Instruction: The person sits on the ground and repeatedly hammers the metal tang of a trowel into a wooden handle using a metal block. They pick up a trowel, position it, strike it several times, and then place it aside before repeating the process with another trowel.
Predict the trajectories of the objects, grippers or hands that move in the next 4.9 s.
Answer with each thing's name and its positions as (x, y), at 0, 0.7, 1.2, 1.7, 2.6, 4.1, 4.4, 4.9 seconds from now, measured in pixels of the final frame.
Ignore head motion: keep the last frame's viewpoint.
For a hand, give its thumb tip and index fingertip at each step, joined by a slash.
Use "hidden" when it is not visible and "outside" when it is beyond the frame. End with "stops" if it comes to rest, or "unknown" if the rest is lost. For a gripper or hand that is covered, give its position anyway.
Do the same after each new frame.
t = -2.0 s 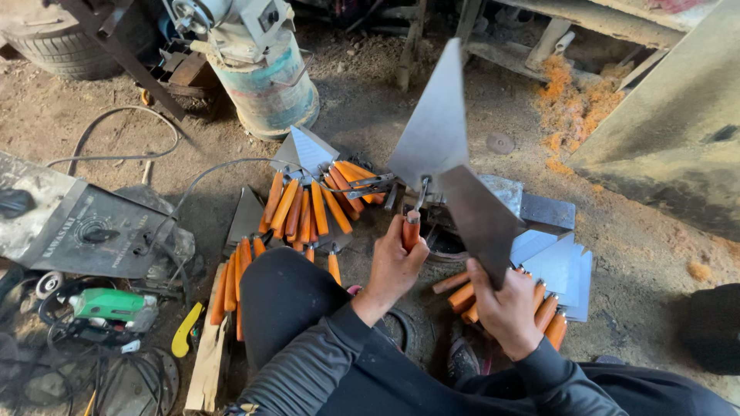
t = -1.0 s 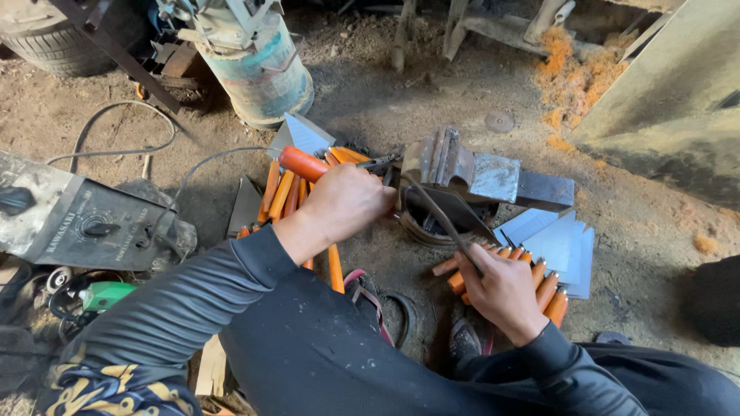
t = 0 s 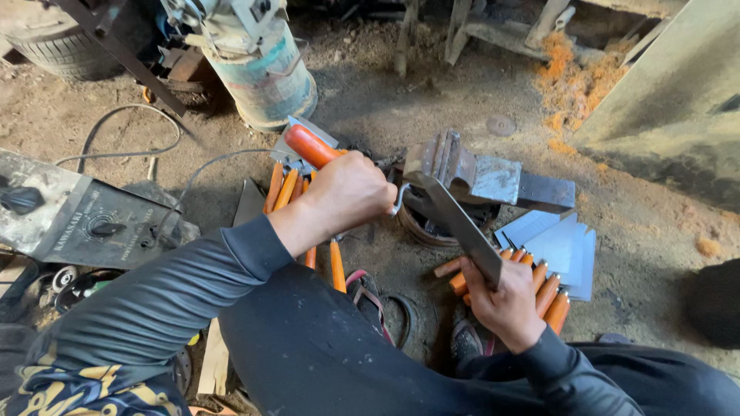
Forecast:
flat steel plate: (462, 229) (441, 213) (468, 222) outside (729, 258) (569, 141) (496, 201) (470, 240)
trowel with red-brown handle: (395, 194) (404, 196) (423, 176) (468, 191) (532, 262) hidden hidden hidden
trowel with orange handle: (335, 254) (335, 254) (335, 254) (335, 254) (335, 254) (427, 225) (413, 201) (415, 194)
left hand: (373, 200)/(367, 200) (378, 194)/(380, 193) (390, 200)/(377, 193) (445, 216)/(434, 206) (538, 278)/(539, 269) (411, 258)/(413, 252) (415, 219)/(408, 230) (405, 214)/(401, 228)
right hand: (459, 259)/(456, 257) (458, 257)/(456, 255) (468, 251)/(467, 250) (635, 219)/(629, 230) outside/(710, 246) (513, 205)/(507, 215) (478, 238)/(477, 231) (457, 243)/(459, 244)

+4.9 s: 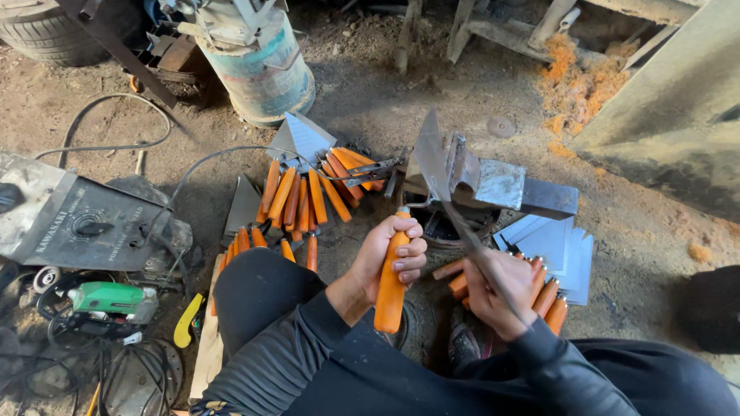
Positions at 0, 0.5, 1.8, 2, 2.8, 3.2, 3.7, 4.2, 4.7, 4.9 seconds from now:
flat steel plate: (476, 252) (442, 207) (453, 210) (450, 205) (485, 233) (477, 252) (457, 237) (443, 230) (438, 222) (445, 236)
trowel with orange handle: (421, 202) (416, 191) (404, 179) (406, 176) (415, 190) (406, 205) (401, 202) (399, 206) (402, 201) (406, 202)
left hand: (410, 223)/(406, 238) (419, 230)/(412, 239) (417, 223)/(407, 227) (417, 221)/(406, 226) (378, 214)/(370, 207) (379, 205)/(374, 206) (381, 209)/(376, 212) (377, 209)/(374, 210) (377, 213)/(378, 212) (379, 219)/(377, 215)
right hand: (464, 255)/(466, 255) (456, 246)/(461, 252) (454, 255)/(449, 253) (453, 254)/(448, 254) (480, 260)/(483, 264) (476, 274)/(479, 275) (463, 263)/(468, 268) (460, 266)/(465, 266) stops

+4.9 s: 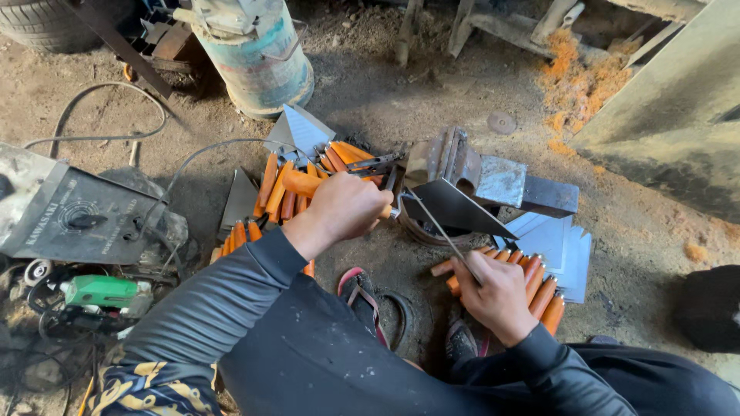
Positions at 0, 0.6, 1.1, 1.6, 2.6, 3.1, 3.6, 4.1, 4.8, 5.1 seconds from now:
flat steel plate: (442, 233) (468, 226) (491, 228) (458, 217) outside (641, 246) (538, 147) (517, 162) (472, 236) (462, 237)
trowel with orange handle: (402, 199) (416, 185) (414, 176) (422, 186) (589, 266) (559, 268) stops
trowel with reddish-orange handle: (311, 240) (311, 240) (311, 240) (311, 240) (311, 240) (311, 240) (308, 245) (431, 295) (431, 211) (439, 208)
left hand: (374, 216)/(372, 211) (387, 209)/(380, 203) (405, 196)/(395, 208) (408, 201)/(402, 224) (563, 283)/(553, 267) (515, 310)/(511, 303) (319, 249)/(297, 240) (416, 293)/(418, 306) (416, 223)/(415, 237) (416, 217)/(418, 235)
right hand: (452, 261)/(458, 267) (464, 261)/(462, 260) (475, 256)/(475, 246) (464, 253)/(465, 256) outside (606, 217)/(595, 227) (496, 205)/(492, 225) (489, 222)/(485, 247) (467, 261)/(470, 259) (464, 258)/(479, 271)

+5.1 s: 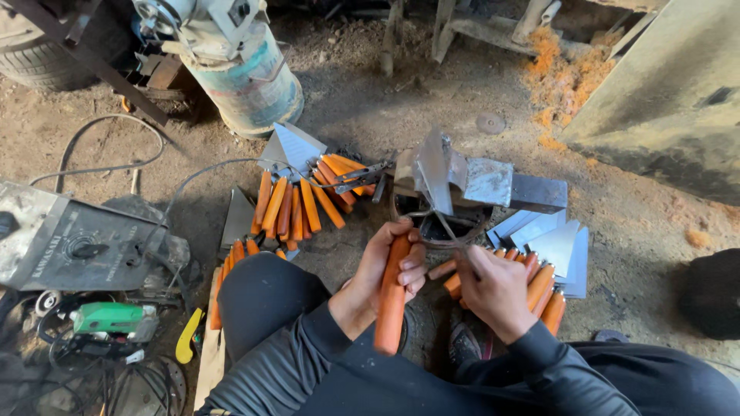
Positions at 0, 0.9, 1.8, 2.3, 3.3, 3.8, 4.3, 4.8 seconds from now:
flat steel plate: (453, 238) (486, 268) (449, 223) (478, 227) (439, 226) (506, 247) (497, 236) (472, 236)
trowel with reddish-orange handle: (422, 211) (420, 206) (401, 184) (398, 192) (395, 211) (432, 198) (426, 179) (424, 202)
left hand: (406, 222)/(410, 240) (419, 241)/(413, 245) (416, 232)/(408, 236) (390, 220)/(378, 218) (378, 216)/(372, 221) (393, 218)/(382, 211) (404, 199)/(399, 211) (398, 205)/(391, 227)
right hand: (457, 259)/(472, 271) (467, 271)/(467, 275) (451, 265)/(452, 265) (471, 267)/(471, 264) (462, 272)/(469, 276) (492, 274)/(490, 261) (490, 271)/(487, 259) (472, 269)/(468, 276)

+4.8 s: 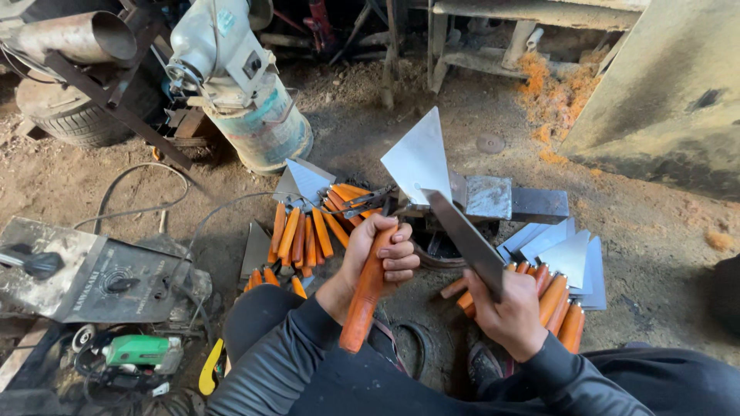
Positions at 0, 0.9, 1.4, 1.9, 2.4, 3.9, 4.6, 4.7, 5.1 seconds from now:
flat steel plate: (466, 240) outside outside outside outside (447, 158) (545, 142) (559, 149) (548, 161)
trowel with reddish-orange handle: (405, 202) (567, 303) (614, 315) (638, 299) stops
trowel with light orange handle: hidden hidden hidden hidden hidden (302, 285) (297, 303) (281, 319) (249, 211)
left hand: (395, 217)/(389, 237) (567, 314)/(550, 306) (622, 341)/(608, 328) (637, 361)/(645, 346) (726, 384)/(732, 327) (311, 291)/(309, 296) (305, 310)/(307, 312) (286, 312)/(292, 312) (243, 246)/(252, 234)
right hand: (468, 272)/(466, 279) outside outside outside outside/(733, 217) (453, 190)/(454, 206) (520, 186)/(514, 193) (534, 192)/(529, 198) (517, 212)/(513, 223)

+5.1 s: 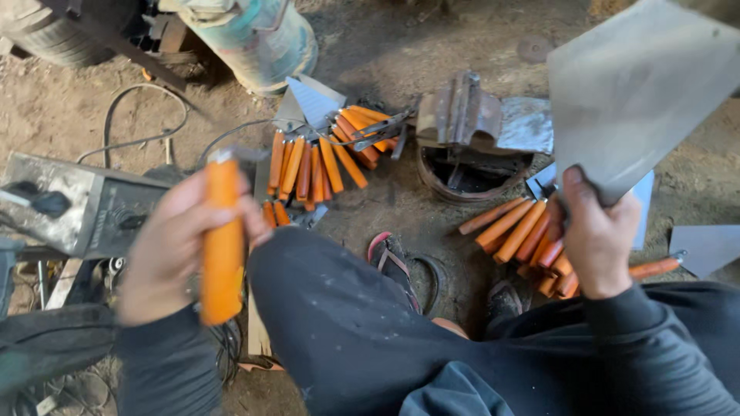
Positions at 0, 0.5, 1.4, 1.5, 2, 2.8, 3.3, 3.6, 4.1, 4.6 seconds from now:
flat steel plate: (634, 98) (506, 181) (473, 167) (473, 193) (470, 185) (511, 165) (486, 154) (462, 146) (498, 176) (472, 193)
trowel with light orange handle: (229, 168) (403, 151) (403, 148) (406, 142) (414, 137) (416, 115) (416, 112) (415, 115) (420, 137) (415, 159)
left hand: (226, 213)/(237, 195) (409, 174)/(406, 181) (397, 164)/(392, 179) (399, 165)/(396, 179) (400, 166)/(398, 178) (424, 170)/(418, 169) (422, 167)/(419, 168) (419, 167)/(413, 165) (396, 178)/(385, 167) (370, 186)/(368, 182)
right hand: (572, 169)/(564, 183) (487, 215)/(482, 201) (461, 201)/(460, 206) (462, 209)/(454, 215) (467, 202)/(463, 209) (478, 195)/(471, 205) (467, 195)/(460, 195) (462, 198)/(460, 200) (493, 211)/(493, 205) (489, 232)/(486, 222)

